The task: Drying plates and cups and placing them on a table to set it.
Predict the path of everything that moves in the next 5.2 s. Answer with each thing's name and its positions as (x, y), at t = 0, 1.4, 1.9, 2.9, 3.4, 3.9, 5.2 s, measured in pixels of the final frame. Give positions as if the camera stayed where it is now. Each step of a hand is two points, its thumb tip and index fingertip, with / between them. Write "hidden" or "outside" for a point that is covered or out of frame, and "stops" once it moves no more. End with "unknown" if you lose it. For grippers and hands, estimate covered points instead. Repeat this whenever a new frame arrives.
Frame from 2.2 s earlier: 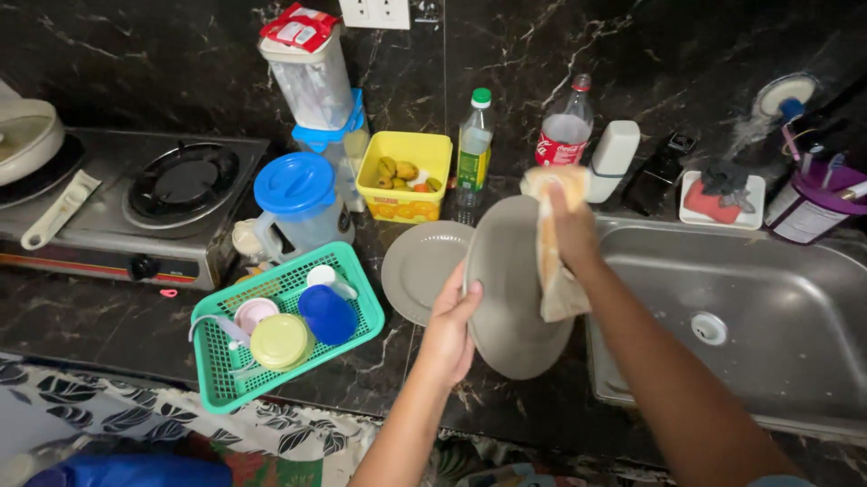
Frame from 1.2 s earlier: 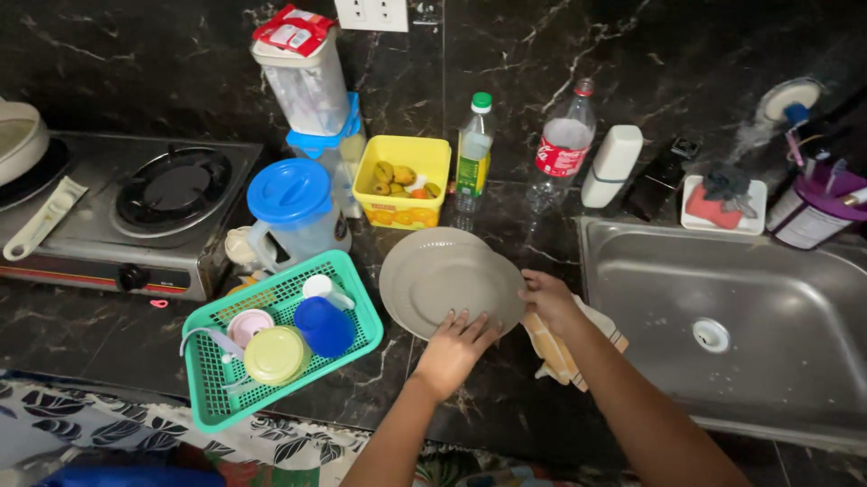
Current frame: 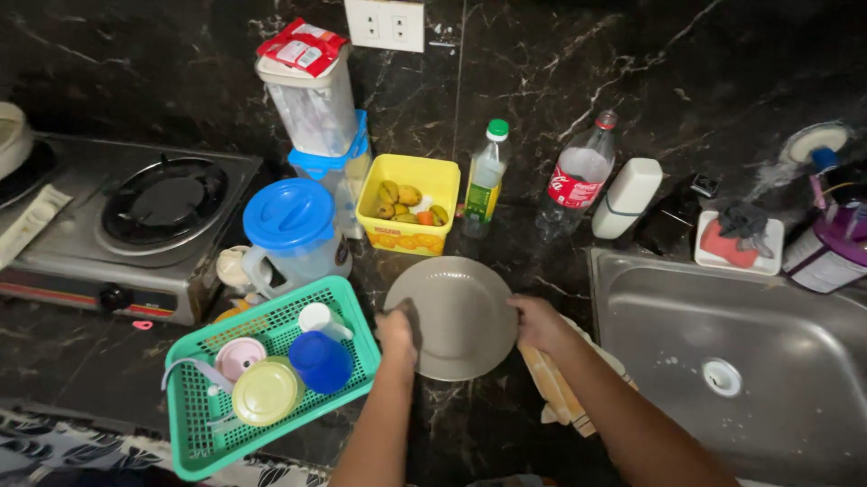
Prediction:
gray ribbed plate: (451, 318) outside outside hidden hidden hidden hidden
left hand: (408, 302)/(382, 309) outside outside unknown
right hand: (510, 294)/(508, 294) outside outside unknown

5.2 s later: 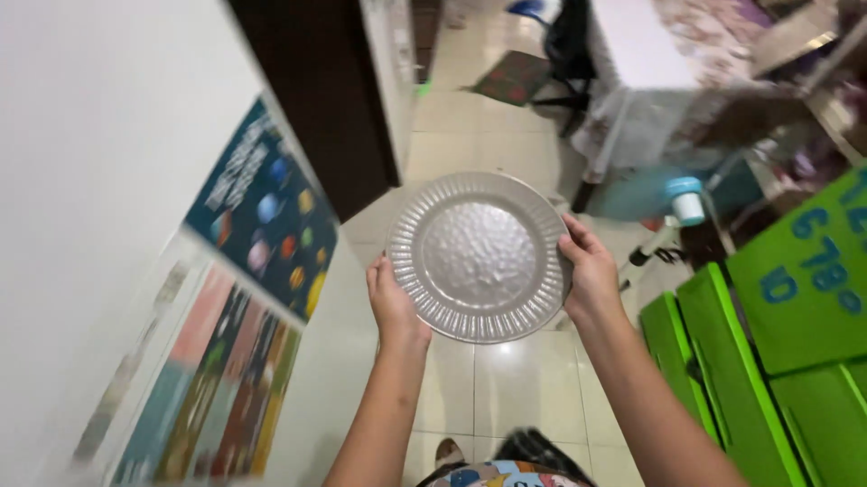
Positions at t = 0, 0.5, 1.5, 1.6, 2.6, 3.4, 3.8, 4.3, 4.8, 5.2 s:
gray ribbed plate: (478, 256) (530, 131) (590, 10) (592, 3) outside outside (692, 67) (664, 97) (661, 72) (656, 59)
left hand: (385, 261)/(394, 253) (450, 110)/(459, 110) outside outside outside outside outside outside outside outside
right hand: (564, 237)/(560, 219) (607, 115)/(608, 103) (643, 16)/(652, 10) (643, 12)/(654, 8) outside (695, 2)/(704, 5) (687, 83)/(696, 86) (655, 110)/(661, 116) (672, 80)/(680, 85) outside

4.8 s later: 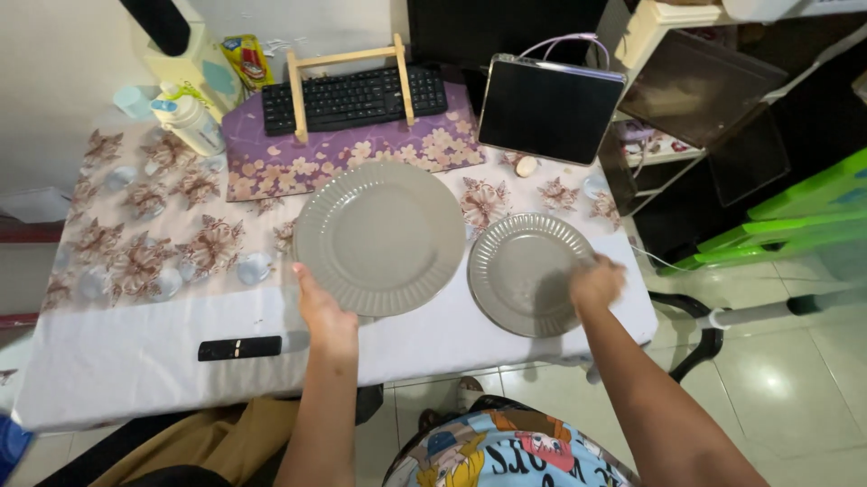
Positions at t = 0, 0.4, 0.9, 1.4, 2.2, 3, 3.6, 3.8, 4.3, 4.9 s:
gray ribbed plate: (379, 238) (388, 242) (316, 221) (263, 244) (354, 285) (359, 303) (344, 317) (333, 319) (315, 322) (314, 322)
gray ribbed plate: hidden hidden hidden (138, 234) (148, 234) (199, 237) (229, 230) (234, 234) (236, 231) (227, 220)
left hand: (295, 265)/(316, 253) (297, 261)/(319, 242) (192, 224)/(231, 211) (78, 215)/(118, 210) (67, 239)/(108, 232) (140, 251)/(168, 242) (185, 254)/(205, 245) (192, 258)/(211, 248) (198, 260)/(217, 249) (241, 250)/(205, 236)
right hand: (573, 263)/(590, 255) (457, 213)/(461, 213) (419, 205)/(424, 198) (397, 240)/(388, 242) (433, 313)/(436, 310) (426, 341)/(432, 341) (411, 358)/(416, 358) (400, 362)/(407, 366) (390, 361)/(409, 352) (384, 329)/(386, 322)

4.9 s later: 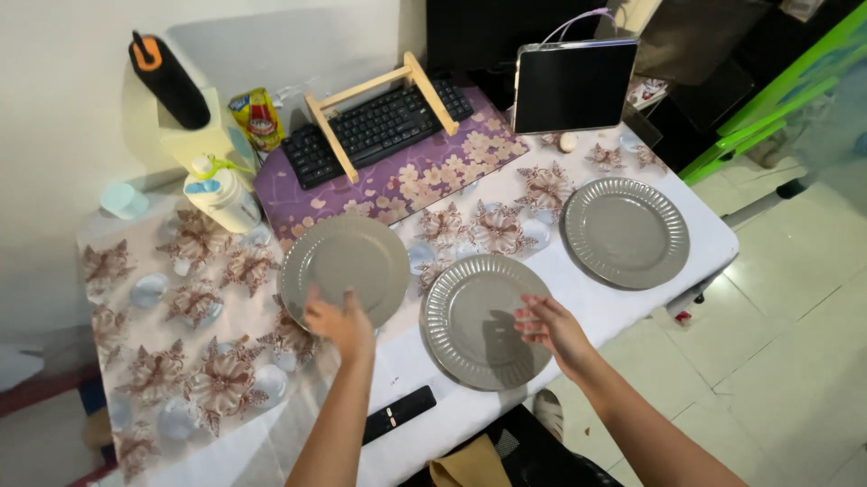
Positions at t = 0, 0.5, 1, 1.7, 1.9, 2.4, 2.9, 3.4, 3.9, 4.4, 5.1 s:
left hand: (353, 290)/(309, 291) (492, 211)/(472, 191) (737, 199)/(716, 180) outside outside outside outside outside outside outside outside
right hand: (535, 302)/(524, 300) (666, 245)/(638, 226) outside outside outside outside outside outside outside outside outside

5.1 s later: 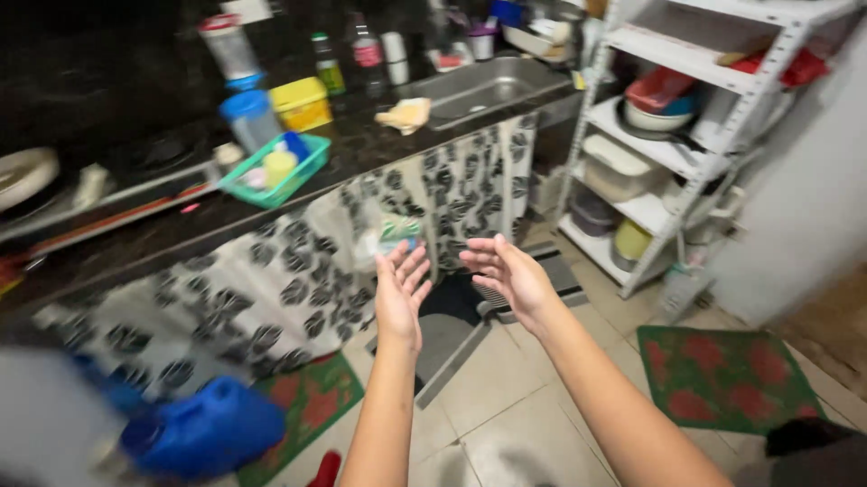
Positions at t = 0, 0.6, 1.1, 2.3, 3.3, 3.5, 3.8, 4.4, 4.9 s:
blue plastic cup: (507, 12) (507, 12) (507, 12) (507, 12) (500, 16) (499, 19) (501, 18) (500, 1) (488, 47)
left hand: (379, 262)/(408, 246) (456, 131)/(474, 131) (463, 105)/(465, 104) (479, 42)/(481, 44) (471, 31)/(472, 33) (473, 33)/(474, 34) (475, 34)/(476, 35) (484, 33)/(486, 35) (482, 40)/(459, 56)
right hand: (502, 240)/(472, 246) (540, 108)/(516, 120) (524, 74)/(509, 85) (520, 18)/(510, 26) (501, 34)/(494, 13) (501, 32)/(493, 12) (500, 31)/(494, 11) (497, 16)/outside (500, 34)/(494, 45)

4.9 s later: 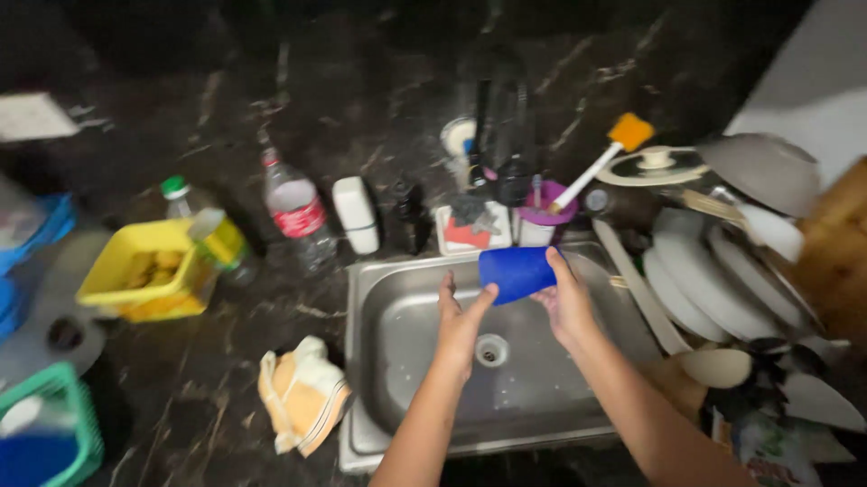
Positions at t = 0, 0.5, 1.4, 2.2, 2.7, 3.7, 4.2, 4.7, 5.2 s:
orange and white dish towel: (302, 395) (302, 395) (302, 395) (302, 395) (301, 401) outside (149, 402) (2, 395) (64, 376)
blue plastic cup: (34, 457) (34, 457) (34, 457) (25, 454) outside (63, 413) (106, 393) (64, 395) (118, 365)
blue plastic cup: (516, 273) (363, 327) (20, 485) outside outside stops
left hand: (492, 288)/(448, 272) (415, 342)/(339, 303) (108, 444)/(40, 412) (39, 463)/outside outside (83, 377)/(92, 343) (22, 366)/(73, 346) outside/(28, 334) (41, 356)/(85, 355)
right hand: (551, 253)/(539, 255) (403, 312)/(382, 319) (167, 443)/(182, 370) (176, 422)/(209, 364) (287, 420)/(303, 353) outside (167, 339)/(151, 363) (65, 407)/(66, 360) (118, 381)/(114, 348)

